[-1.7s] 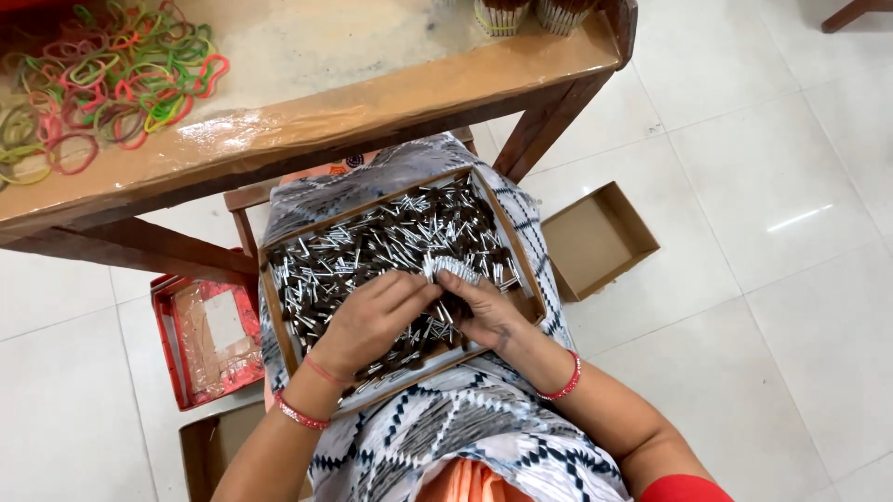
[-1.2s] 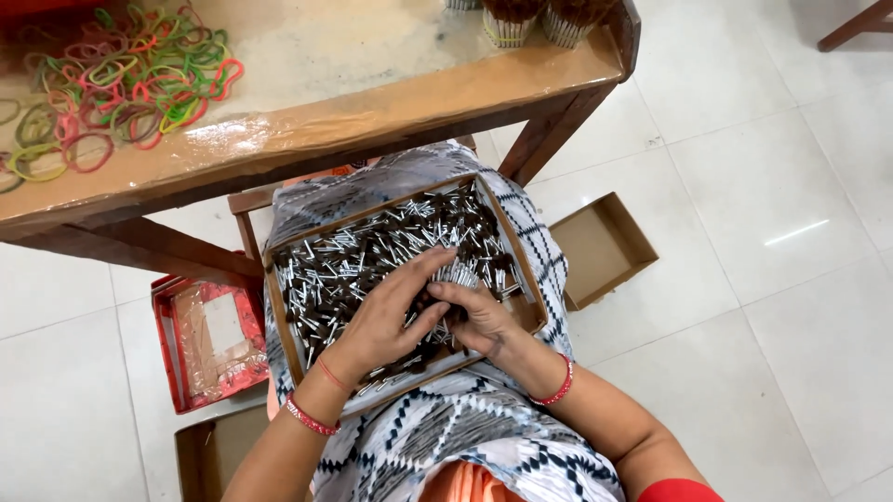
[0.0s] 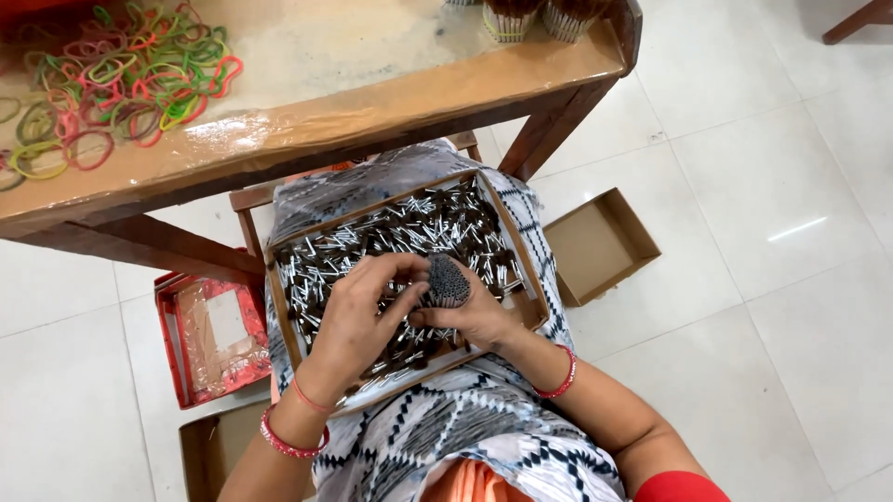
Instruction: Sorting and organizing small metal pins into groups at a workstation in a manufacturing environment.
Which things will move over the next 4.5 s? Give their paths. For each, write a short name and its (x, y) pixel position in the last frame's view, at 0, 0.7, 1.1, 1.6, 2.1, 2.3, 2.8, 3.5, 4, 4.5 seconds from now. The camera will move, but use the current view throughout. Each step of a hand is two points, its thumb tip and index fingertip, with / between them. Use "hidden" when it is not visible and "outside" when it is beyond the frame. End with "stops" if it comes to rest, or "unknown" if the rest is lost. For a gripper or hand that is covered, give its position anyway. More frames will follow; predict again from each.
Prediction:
round bundle of brown-bristled metal pins: (444, 283) (439, 281) (442, 289) (445, 297) (437, 309) (439, 309) (447, 313) (436, 288) (423, 237) (360, 131)
thin rubber band: hidden hidden hidden hidden hidden hidden hidden hidden (121, 61) (246, 133)
left hand: (422, 288)/(419, 264) (430, 307)/(410, 241) (447, 334)/(441, 258) (443, 339)/(456, 274) (442, 353)/(445, 283) (438, 350)/(445, 289) (446, 356)/(449, 302) (332, 235)/(321, 201) (136, 71)/(122, 53) (256, 143)/(254, 115)
right hand: (422, 314)/(420, 271) (436, 298)/(424, 278) (428, 302)/(422, 275) (420, 320)/(412, 277) (421, 330)/(411, 284) (421, 325)/(413, 288) (427, 327)/(427, 289) (418, 321)/(416, 285) (397, 266)/(396, 226) (329, 162)/(329, 114)

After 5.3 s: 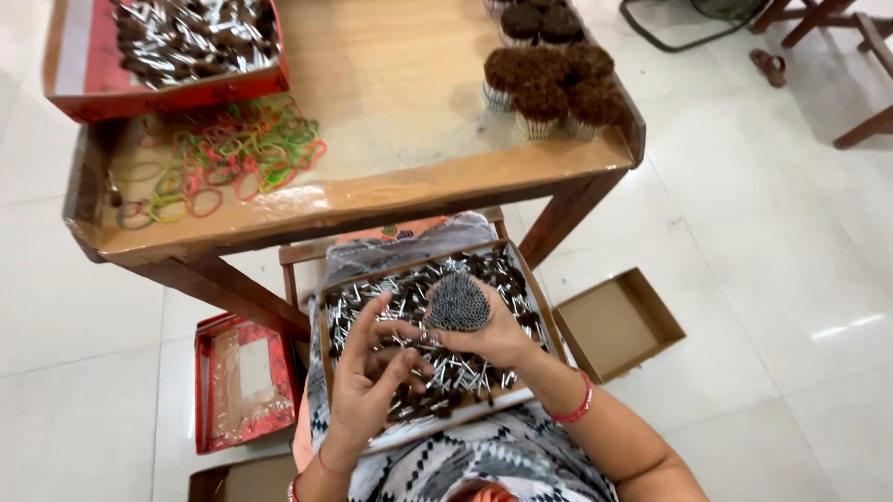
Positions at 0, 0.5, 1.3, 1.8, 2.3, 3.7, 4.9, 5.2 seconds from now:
round bundle of brown-bristled metal pins: (458, 304) (445, 325) (460, 294) (463, 320) (472, 326) (441, 164) (387, 132) (393, 132)
thin rubber band: (420, 339) (436, 330) (461, 316) hidden hidden hidden hidden hidden
left hand: (408, 355)/(385, 299) (480, 356)/(447, 282) (424, 316)/(417, 273) (460, 365)/(466, 289) (462, 369)/(476, 308) (446, 199)/(444, 126) (389, 158)/(361, 91) (426, 114)/(415, 102)
right hand: (438, 338)/(433, 300) (438, 335)/(442, 287) (436, 324)/(440, 288) (451, 334)/(447, 297) (460, 334)/(455, 300) (451, 191)/(451, 150) (412, 172)/(402, 118) (418, 128)/(412, 115)

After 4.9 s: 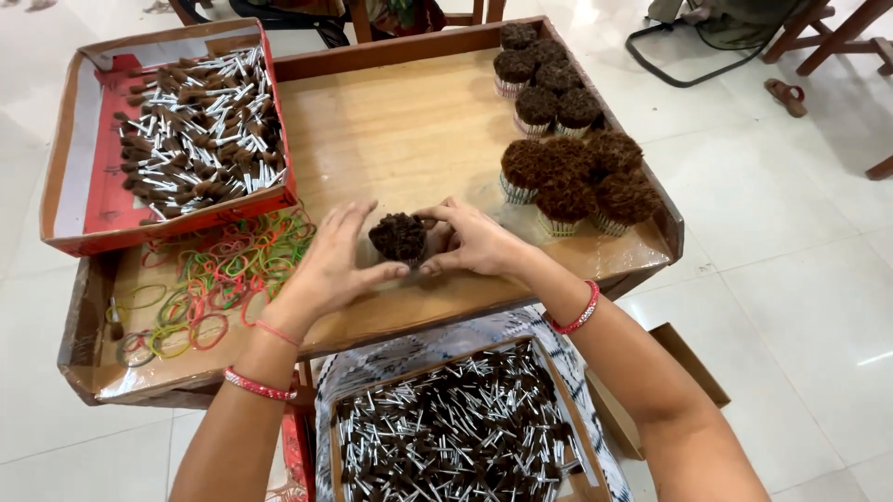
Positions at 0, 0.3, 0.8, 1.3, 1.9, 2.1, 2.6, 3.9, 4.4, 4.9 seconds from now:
round bundle of brown-bristled metal pins: (400, 240) (406, 241) (416, 244) (402, 247) (415, 247) (414, 248) (414, 250) stops
few loose brown-bristled pins: hidden hidden (439, 242) (466, 237) (446, 254) (436, 254) (459, 238) hidden (454, 250) (442, 239)
left hand: (403, 269)/(372, 200) (441, 223)/(429, 207) (427, 259)/(423, 221) (421, 209)/(414, 177) (413, 229)/(414, 227) (411, 230)/(410, 227) (437, 262)/(423, 227) (415, 238)/(415, 237) (430, 254)/(415, 240) (416, 244)/(417, 241)
right hand: (428, 275)/(415, 218) (432, 227)/(425, 214) (439, 242)/(432, 233) (454, 240)/(451, 231) (436, 255)/(432, 247) (426, 256)/(427, 246) (460, 235)/(460, 227) (427, 262)/(426, 254) (448, 251)/(444, 236) (467, 245)/(462, 239)

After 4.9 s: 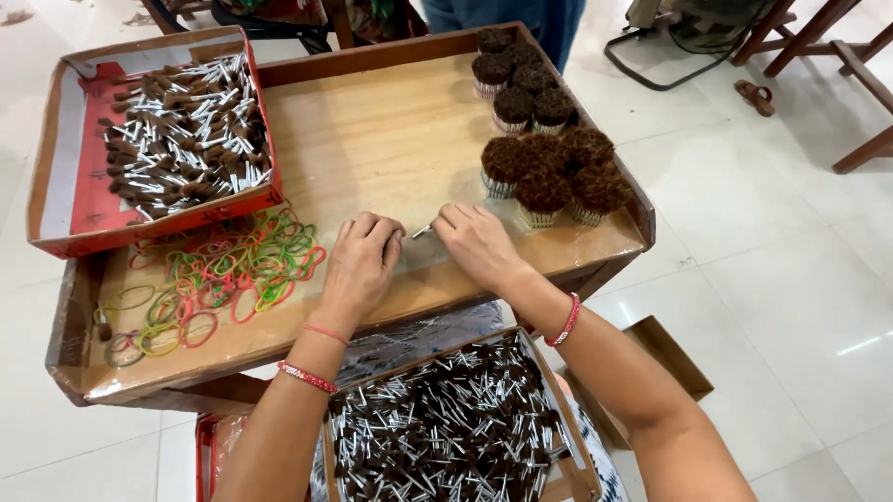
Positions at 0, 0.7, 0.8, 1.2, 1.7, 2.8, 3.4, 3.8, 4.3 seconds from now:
round bundle of brown-bristled metal pins: (394, 246) (399, 245) (400, 245) (395, 246) hidden (390, 251) (381, 233) (394, 249) (391, 242)
few loose brown-bristled pins: (423, 231) (405, 249) (410, 239) (420, 235) (423, 254) (452, 235) (460, 244) stops
left hand: (397, 236)/(398, 233) (394, 233)/(397, 234) (395, 231)/(396, 227) (406, 245)/(398, 236) (390, 230)/(392, 232) (404, 254)/(395, 232) (401, 233)/(388, 204) (405, 264)/(392, 225) (415, 242)/(405, 234)
right hand: (447, 237)/(442, 230) (405, 253)/(406, 239) (405, 250)/(407, 230) (439, 238)/(435, 233) (413, 257)/(410, 249) (435, 237)/(438, 227) (442, 245)/(443, 239) stops

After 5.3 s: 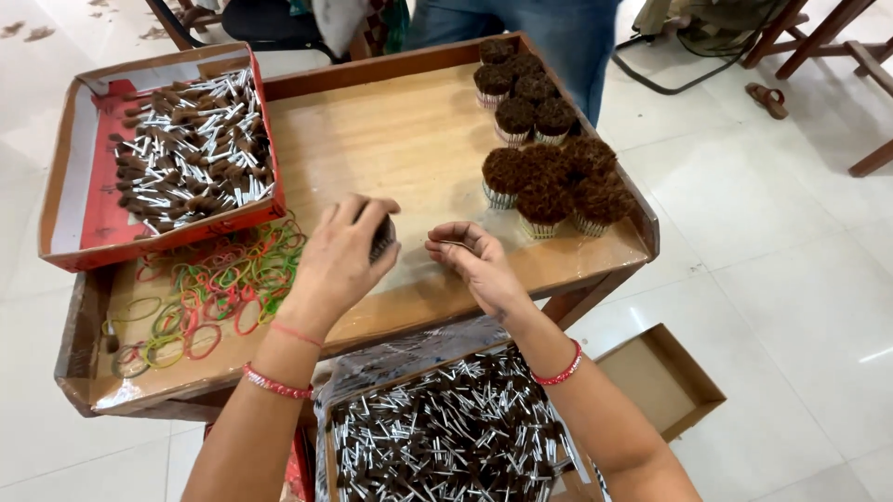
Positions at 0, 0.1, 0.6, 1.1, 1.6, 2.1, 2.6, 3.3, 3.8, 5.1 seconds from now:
round bundle of brown-bristled metal pins: (381, 238) (392, 257) (386, 240) (379, 222) (393, 238) (410, 213) (416, 187) hidden hidden hidden
left hand: (395, 246)/(392, 210) (401, 269)/(407, 238) (398, 245)/(397, 230) (395, 230)/(389, 194) (404, 251)/(402, 219) (421, 237)/(405, 175) (302, 428)/(291, 411) outside (391, 413)/(383, 403) (351, 444)/(344, 436)
right hand: (447, 245)/(439, 233) (444, 248)/(436, 235) (424, 232)/(410, 217) (461, 239)/(453, 226) (454, 243)/(450, 232) (452, 246)/(447, 238) (543, 371)/(547, 344) (563, 423)/(560, 398) (472, 470)/(463, 445) (451, 455)/(441, 463)

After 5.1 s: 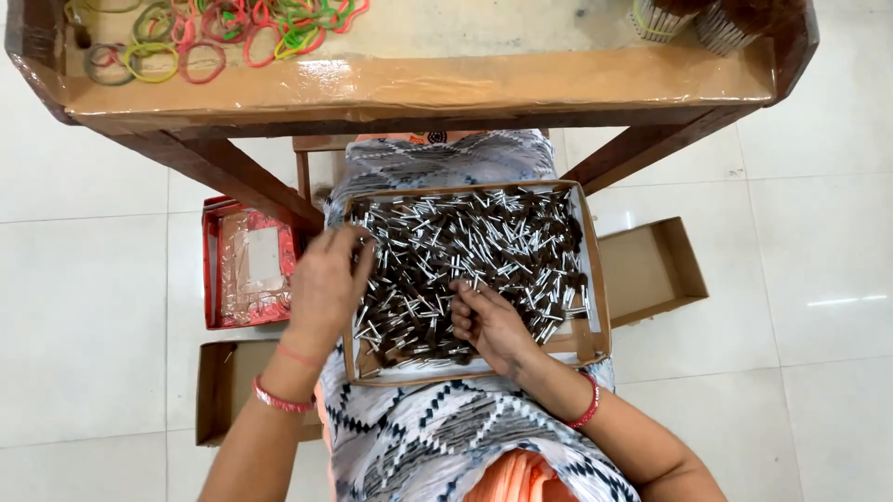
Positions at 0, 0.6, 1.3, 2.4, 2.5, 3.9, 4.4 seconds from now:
small bunch of brown-bristled metal pins: (467, 289) (456, 304) (452, 305) (437, 317) (439, 316) (455, 300) (450, 294)
left hand: (370, 245)/(363, 236) (367, 210)/(362, 201) (364, 293)/(376, 282) (418, 295)/(421, 281) (416, 301)/(418, 287) (395, 265)/(367, 264) (435, 307)/(425, 298)
right hand: (465, 286)/(451, 292) (460, 290)/(436, 301) (446, 299)/(431, 308) (433, 312)/(421, 322) (444, 297)/(425, 313) (456, 289)/(436, 301) (447, 291)/(429, 287)

